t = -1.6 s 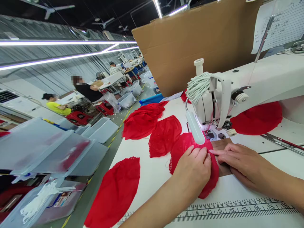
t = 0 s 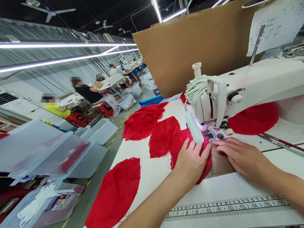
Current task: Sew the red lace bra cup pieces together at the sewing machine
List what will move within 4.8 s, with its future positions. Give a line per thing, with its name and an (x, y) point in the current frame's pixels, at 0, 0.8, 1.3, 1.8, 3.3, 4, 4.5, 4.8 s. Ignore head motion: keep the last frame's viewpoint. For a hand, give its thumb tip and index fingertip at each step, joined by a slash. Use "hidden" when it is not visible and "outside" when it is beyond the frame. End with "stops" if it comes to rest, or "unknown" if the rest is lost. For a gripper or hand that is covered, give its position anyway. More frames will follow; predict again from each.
red lace bra cup piece: (189, 153) (192, 150) (193, 152) (187, 199) (159, 216) (161, 222) outside outside
left hand: (203, 153)/(209, 142) (207, 152)/(211, 142) (207, 162)/(212, 151) (153, 181)/(153, 182) outside/(151, 187) (143, 204)/(153, 190) (145, 201)/(147, 211) (152, 202)/(149, 217)

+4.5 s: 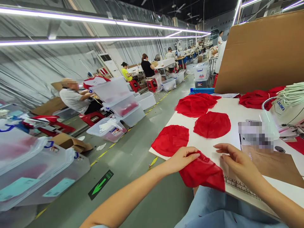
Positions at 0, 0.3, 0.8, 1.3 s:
red lace bra cup piece: (203, 172) (203, 175) (210, 179) (234, 183)
red lace bra cup piece: (212, 125) (213, 124) (217, 146) (230, 165)
left hand: (201, 154)/(197, 161) (204, 158)/(197, 165) (213, 160)/(213, 166) (252, 156)/(229, 161)
right hand: (221, 154)/(214, 147) (202, 138)/(198, 134) (217, 153)/(216, 163) (244, 148)/(243, 157)

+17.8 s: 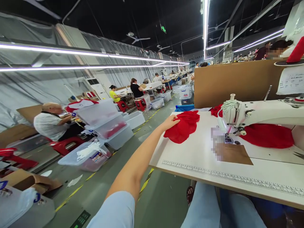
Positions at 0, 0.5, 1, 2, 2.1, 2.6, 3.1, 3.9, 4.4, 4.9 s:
red lace bra cup piece: (179, 130) (184, 157) (225, 170) (224, 166) (225, 166) (210, 149) (212, 144) (218, 149) (180, 143) (179, 142)
left hand: (180, 120)/(178, 121) (192, 123)/(191, 122) (210, 147)/(201, 144) (219, 146)/(215, 148) (215, 141)/(212, 143) (195, 131)/(194, 134) (199, 132)/(194, 134) (203, 150)/(207, 143) (176, 137)/(175, 140) (180, 123)/(182, 124)

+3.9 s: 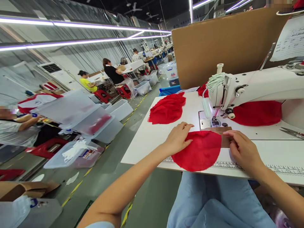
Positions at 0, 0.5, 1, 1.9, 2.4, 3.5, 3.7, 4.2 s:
red lace bra cup piece: (199, 151) (150, 145) stops
red lace bra cup piece: hidden hidden (168, 111) (191, 148) (198, 144) (198, 146) (197, 147) (199, 152)
left hand: (189, 139)/(194, 130) (159, 127)/(159, 131) (163, 110)/(166, 111) (196, 118)/(195, 121) (194, 120)/(194, 122) (179, 132)/(180, 129) (186, 130)/(186, 125) (183, 137)/(188, 136)
right hand: (232, 141)/(221, 134) (212, 156)/(205, 146) (215, 154)/(208, 144) (219, 158)/(201, 135) unknown

